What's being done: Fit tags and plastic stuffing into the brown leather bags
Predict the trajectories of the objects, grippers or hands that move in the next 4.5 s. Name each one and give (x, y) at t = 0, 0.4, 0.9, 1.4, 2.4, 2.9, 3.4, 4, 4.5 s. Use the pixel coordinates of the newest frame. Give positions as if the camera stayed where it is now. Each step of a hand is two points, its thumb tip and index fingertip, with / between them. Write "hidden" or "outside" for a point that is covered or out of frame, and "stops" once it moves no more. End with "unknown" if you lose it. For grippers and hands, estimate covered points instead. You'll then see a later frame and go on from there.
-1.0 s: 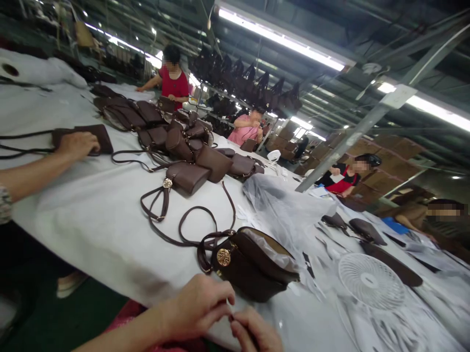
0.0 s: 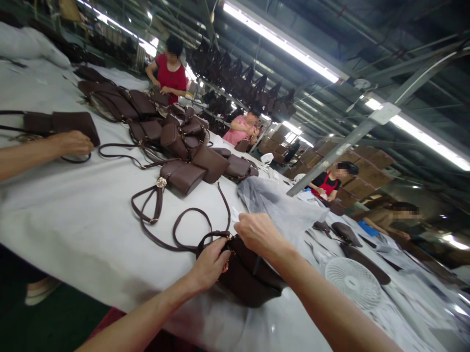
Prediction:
black hang tag: (257, 266) (255, 267) (239, 263) hidden hidden hidden hidden hidden hidden
left hand: (229, 251)/(234, 249) (227, 242)/(234, 245) (216, 235)/(220, 240) (224, 227)/(223, 229) (227, 233)/(225, 231) (223, 231)/(220, 230) (220, 231)/(217, 229) (227, 234)/(229, 230) (227, 229)/(228, 230)
right hand: (243, 228)/(243, 234) (235, 231)/(235, 235) (230, 236)/(223, 234) (228, 231)/(226, 234) (230, 232)/(227, 235) (228, 233)/(223, 234) (229, 231)/(224, 234) (229, 232)/(228, 236) (227, 228)/(227, 233)

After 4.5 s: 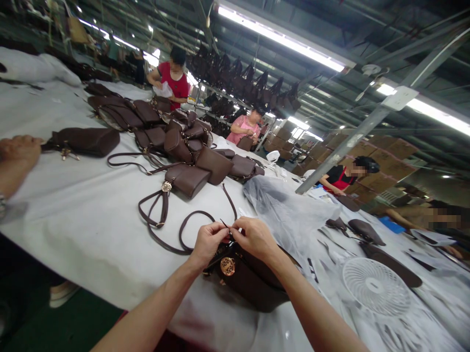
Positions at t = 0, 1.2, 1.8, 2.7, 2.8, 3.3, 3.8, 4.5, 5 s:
black hang tag: hidden hidden (215, 262) (214, 260) (214, 260) (215, 262) (217, 259) (217, 258) (221, 255)
left hand: (231, 231)/(233, 232) (235, 239)/(237, 239) (231, 234)/(232, 236) (233, 233)/(233, 237) (234, 234)/(233, 237) (232, 235)/(228, 240) (236, 232)/(233, 237) (231, 235)/(227, 240) (229, 228)/(223, 231)
right hand: (232, 230)/(232, 235) (226, 232)/(222, 229) (232, 223)/(230, 227) (232, 223)/(231, 227) (232, 223)/(230, 227) (232, 224)/(230, 228) (232, 225)/(230, 228) (231, 226)/(228, 229) (233, 222)/(232, 222)

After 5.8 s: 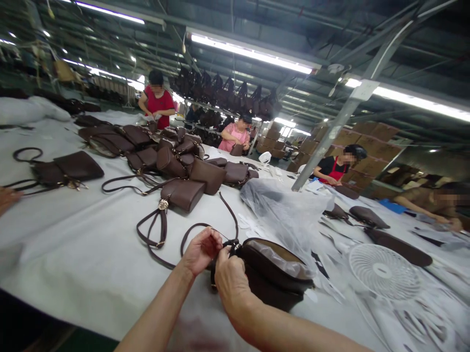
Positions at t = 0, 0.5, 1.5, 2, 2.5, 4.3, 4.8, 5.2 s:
brown leather handbag with strap and gold charm: (270, 278) (270, 278) (270, 278) (263, 282) (268, 279) (231, 264) (238, 263) (226, 251)
black hang tag: (227, 251) (234, 254) (198, 239) (180, 231) (182, 256) stops
left hand: (212, 230)/(212, 235) (216, 238)/(219, 228) (217, 237)/(217, 241) (178, 224)/(171, 236) (214, 269)/(210, 264) (200, 211)/(198, 212) (211, 205)/(213, 204) (213, 209)/(215, 208)
right hand: (225, 271)/(221, 258) (228, 277)/(227, 271) unknown

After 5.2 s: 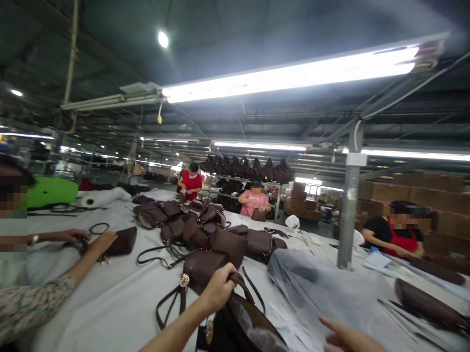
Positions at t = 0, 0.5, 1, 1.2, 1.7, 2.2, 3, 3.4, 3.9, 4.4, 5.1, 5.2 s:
brown leather handbag with strap and gold charm: (242, 330) (241, 343) (245, 332) (246, 335) (242, 333) (237, 336) (237, 338) (237, 337) (251, 334) (263, 344) outside outside
left hand: (232, 282)/(234, 281) (219, 274)/(220, 275) (269, 262)/(266, 265) (217, 228)/(222, 237) (239, 241)/(241, 250) (229, 242)/(227, 255) (248, 271)/(243, 260) (252, 299)/(257, 287) (258, 295)/(254, 295) unknown

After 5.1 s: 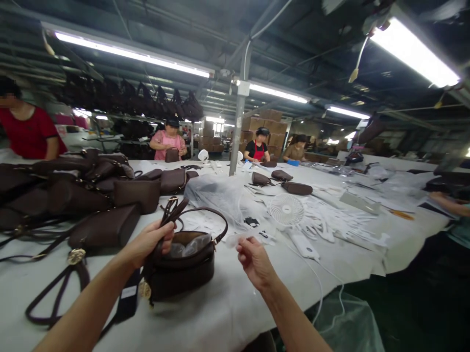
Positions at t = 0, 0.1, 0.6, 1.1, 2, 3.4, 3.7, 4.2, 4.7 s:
brown leather handbag with strap and gold charm: (180, 267) (179, 267) (167, 278) (170, 274) (168, 279) (170, 272) (170, 272) (172, 271) (173, 267)
white serrated plastic tie: (232, 242) (227, 245) (194, 268) (196, 248) (183, 245) (177, 222) (179, 222) (179, 219) (177, 228)
left hand: (178, 224)/(171, 230) (178, 224)/(169, 231) (180, 233)/(175, 237) (177, 225)/(179, 223) (175, 219)/(183, 219) (170, 220)/(178, 210) (171, 223)/(181, 212) (171, 225)/(177, 222) (171, 223)/(173, 226)
right hand: (239, 238)/(243, 241) (231, 242)/(235, 244) (186, 250)/(182, 260) (182, 235)/(188, 246) (170, 216)/(174, 226) (170, 215)/(176, 225) (172, 214)/(177, 225) (174, 214)/(179, 211) (176, 209)/(178, 212)

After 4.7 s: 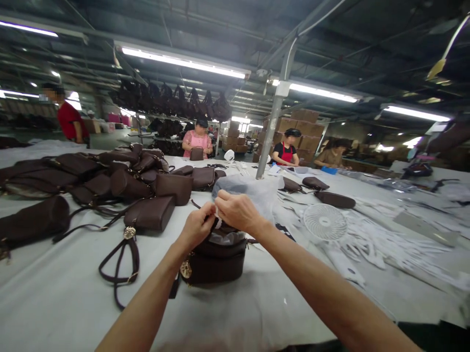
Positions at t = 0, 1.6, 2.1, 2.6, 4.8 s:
brown leather handbag with strap and gold charm: (215, 256) (218, 253) (216, 255) (213, 256) (228, 265)
white serrated plastic tie: (219, 221) (225, 215) (215, 232) (207, 239) hidden
left hand: (213, 216)/(215, 219) (226, 257)/(230, 254) (220, 265)/(230, 259) (221, 265)/(229, 261) (215, 270)/(216, 270)
right hand: (220, 204)/(220, 207) (226, 223)/(227, 229) (227, 246)/(221, 246) (227, 246)/(218, 252) unknown

